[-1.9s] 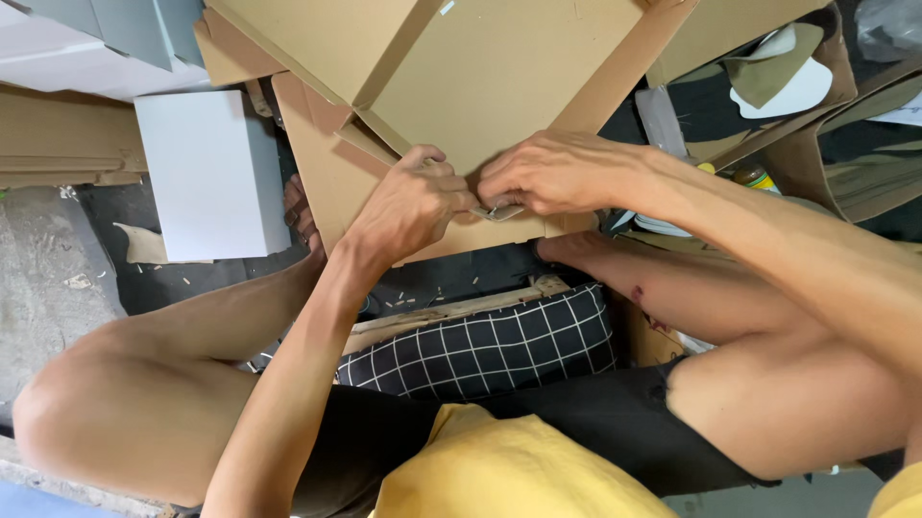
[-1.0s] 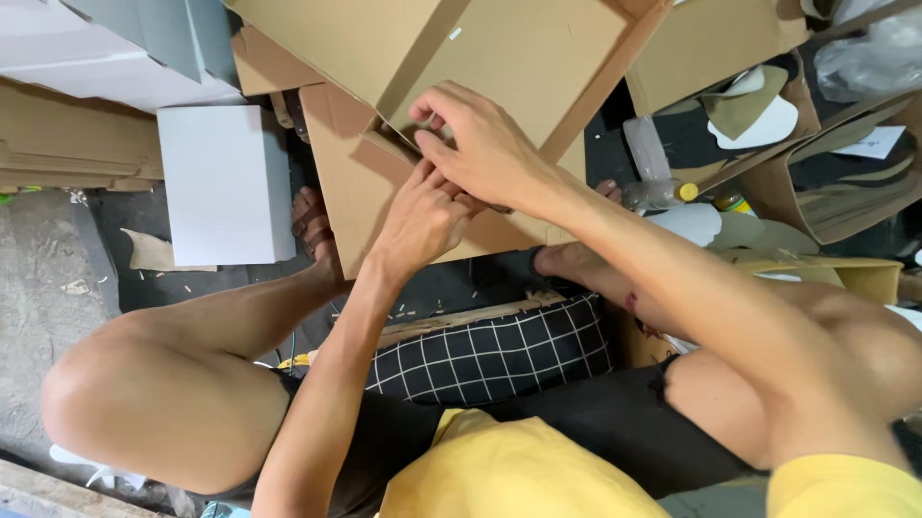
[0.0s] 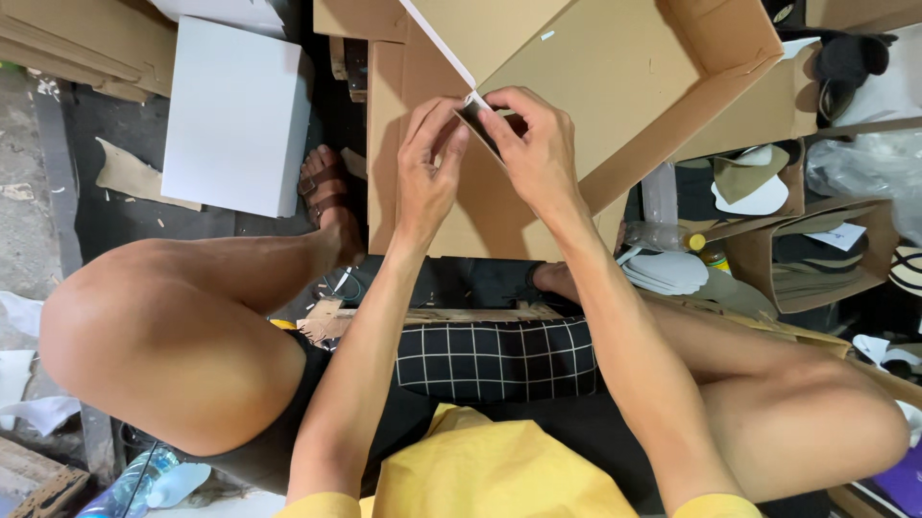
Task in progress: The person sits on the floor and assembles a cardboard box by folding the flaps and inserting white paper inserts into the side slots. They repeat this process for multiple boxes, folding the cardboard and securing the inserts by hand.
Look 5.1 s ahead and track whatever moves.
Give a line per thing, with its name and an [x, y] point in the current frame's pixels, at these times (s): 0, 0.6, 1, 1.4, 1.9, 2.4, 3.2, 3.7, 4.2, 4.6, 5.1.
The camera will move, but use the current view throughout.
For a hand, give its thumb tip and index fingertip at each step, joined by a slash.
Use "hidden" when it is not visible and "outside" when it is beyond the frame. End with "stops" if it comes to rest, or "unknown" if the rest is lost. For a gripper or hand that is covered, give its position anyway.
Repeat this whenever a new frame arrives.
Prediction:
white cardboard shoebox with brown interior: [569, 79] [576, 79] [587, 77] [588, 80] [590, 56] [537, 49] outside [578, 2] [572, 12] [568, 11] [476, 86]
left hand: [463, 128]/[467, 106] [481, 117]/[469, 94] [497, 110]/[471, 78] [493, 116]/[477, 74] [459, 131]/[476, 121] [378, 129]/[347, 88] outside outside outside outside [326, 135]/[293, 120]
right hand: [483, 110]/[477, 109] [492, 111]/[479, 98] [490, 81]/[485, 85] [494, 56]/[511, 70] [518, 133]/[521, 114] [636, 192]/[596, 155] [779, 26]/[790, 5] [713, 2]/outside [707, 24]/[722, 29] [697, 14]/[668, 35] [669, 116]/[643, 78]

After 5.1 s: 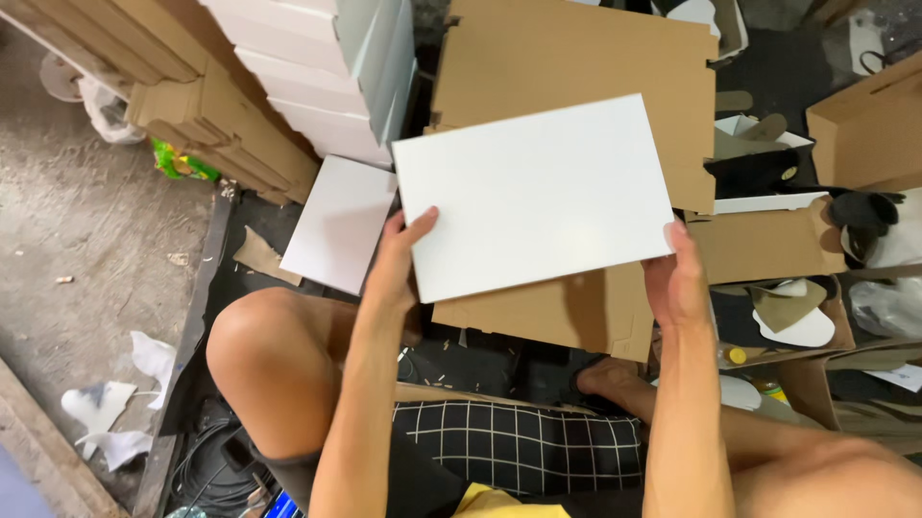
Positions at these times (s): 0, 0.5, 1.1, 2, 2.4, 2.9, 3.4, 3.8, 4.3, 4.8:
white cardboard shoebox with brown interior: [533, 197] [145, 177] [337, 221] [343, 215] stops
flat brown die-cut box blank: [569, 94] [569, 94] [569, 94] [569, 94] [586, 183] [590, 185] [584, 181] [579, 181] [583, 183] [577, 176]
left hand: [439, 207]/[410, 206] [125, 281]/[124, 277] [301, 265]/[301, 276] [509, 353]/[510, 306] [497, 334]/[512, 299] [493, 332]/[503, 303] [490, 304]/[502, 303] [510, 315]/[506, 288] [514, 302]/[508, 297] [522, 269]/[515, 238]
right hand: [673, 221]/[654, 198] [612, 325]/[618, 309] [590, 359]/[614, 343] [570, 350]/[559, 307] [572, 342]/[564, 303] [553, 338]/[550, 316] [559, 308]/[557, 316] [556, 303]/[573, 279] [576, 310]/[577, 307] [570, 272]/[588, 260]

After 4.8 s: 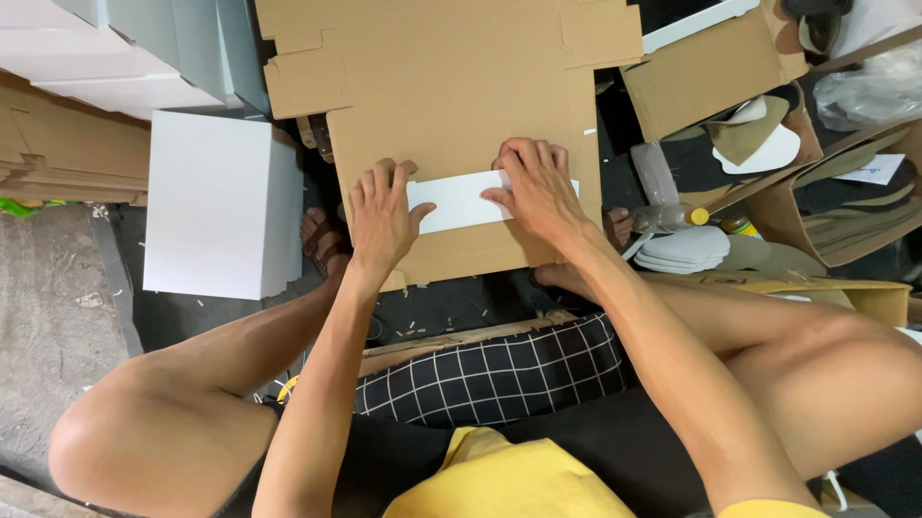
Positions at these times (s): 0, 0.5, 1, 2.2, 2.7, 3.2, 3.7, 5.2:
flat brown die-cut box blank: [455, 72] [453, 70] [455, 68] [455, 79] [458, 77] [458, 80] [459, 95] [463, 93]
left hand: [432, 207]/[411, 174] [420, 247]/[423, 245] [384, 246]/[343, 224] [399, 224]/[398, 223] [362, 244]/[350, 210] [376, 286]/[388, 269] [408, 313]/[412, 302] [443, 262]/[447, 257]
right hand: [485, 194]/[502, 173] [516, 237]/[519, 245] [578, 200]/[623, 172] [554, 210]/[555, 200] [598, 193]/[605, 184] [602, 191]/[606, 179] [463, 322]/[445, 288] [459, 259]/[452, 255]

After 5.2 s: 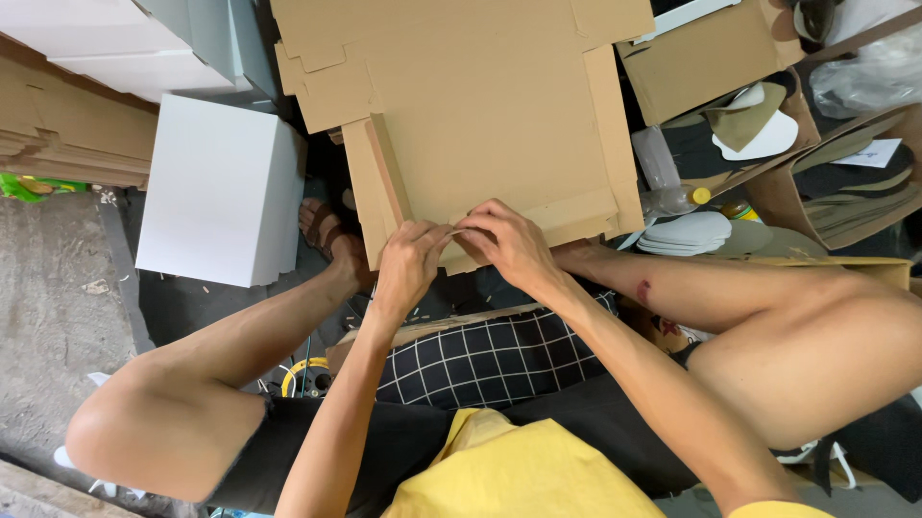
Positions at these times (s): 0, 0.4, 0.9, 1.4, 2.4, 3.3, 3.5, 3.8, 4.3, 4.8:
left hand: [449, 236]/[453, 232] [441, 240]/[452, 235] [436, 251]/[451, 234] [453, 249]/[455, 234] [401, 239]/[407, 238] [412, 245]/[421, 234] [408, 235]/[413, 217] [407, 230]/[408, 215] [411, 232]/[422, 209] [413, 235]/[425, 219]
right hand: [465, 231]/[458, 228] [473, 227]/[471, 232] [480, 241]/[477, 240] [489, 212]/[500, 189] [581, 198]/[578, 197] [546, 195]/[562, 212] [547, 201]/[556, 207] [546, 213]/[547, 208] [542, 178]/[568, 172] [532, 202]/[533, 189]

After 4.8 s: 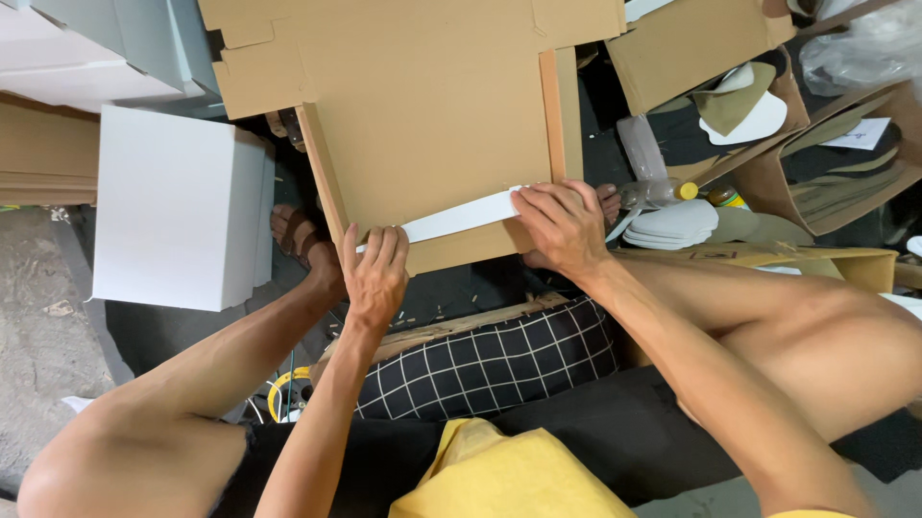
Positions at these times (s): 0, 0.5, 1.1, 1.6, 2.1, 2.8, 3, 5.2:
left hand: [389, 249]/[401, 231] [422, 230]/[416, 208] [429, 237]/[415, 213] [427, 230]/[431, 210] [413, 234]/[418, 225] [395, 240]/[399, 232] [383, 244]/[388, 234] [400, 252]/[394, 245]
right hand: [514, 212]/[514, 198] [508, 213]/[502, 183] [524, 228]/[518, 200] [513, 229]/[514, 193] [517, 212]/[512, 212] [516, 209]/[516, 211] [515, 210]/[521, 210] unknown

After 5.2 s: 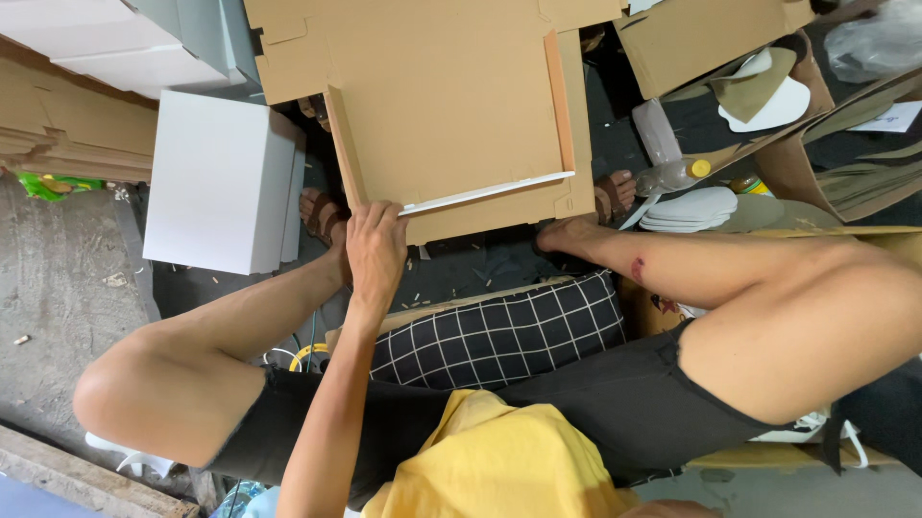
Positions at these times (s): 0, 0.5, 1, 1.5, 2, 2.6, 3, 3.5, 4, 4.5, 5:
flat brown die-cut box blank: [439, 58] [447, 48] [450, 59] [450, 49] [472, 53] [475, 22] [470, 31] [468, 33] [491, 40] [477, 43] [476, 45]
left hand: [409, 222]/[403, 213] [568, 212]/[568, 193] [415, 190]/[385, 155] [437, 179]/[375, 150] [471, 203]/[463, 185] [493, 159]/[483, 117] [491, 147]/[479, 126] [315, 160]/[260, 147] [308, 227]/[325, 225] [327, 176]/[311, 158] [325, 196]/[328, 192]

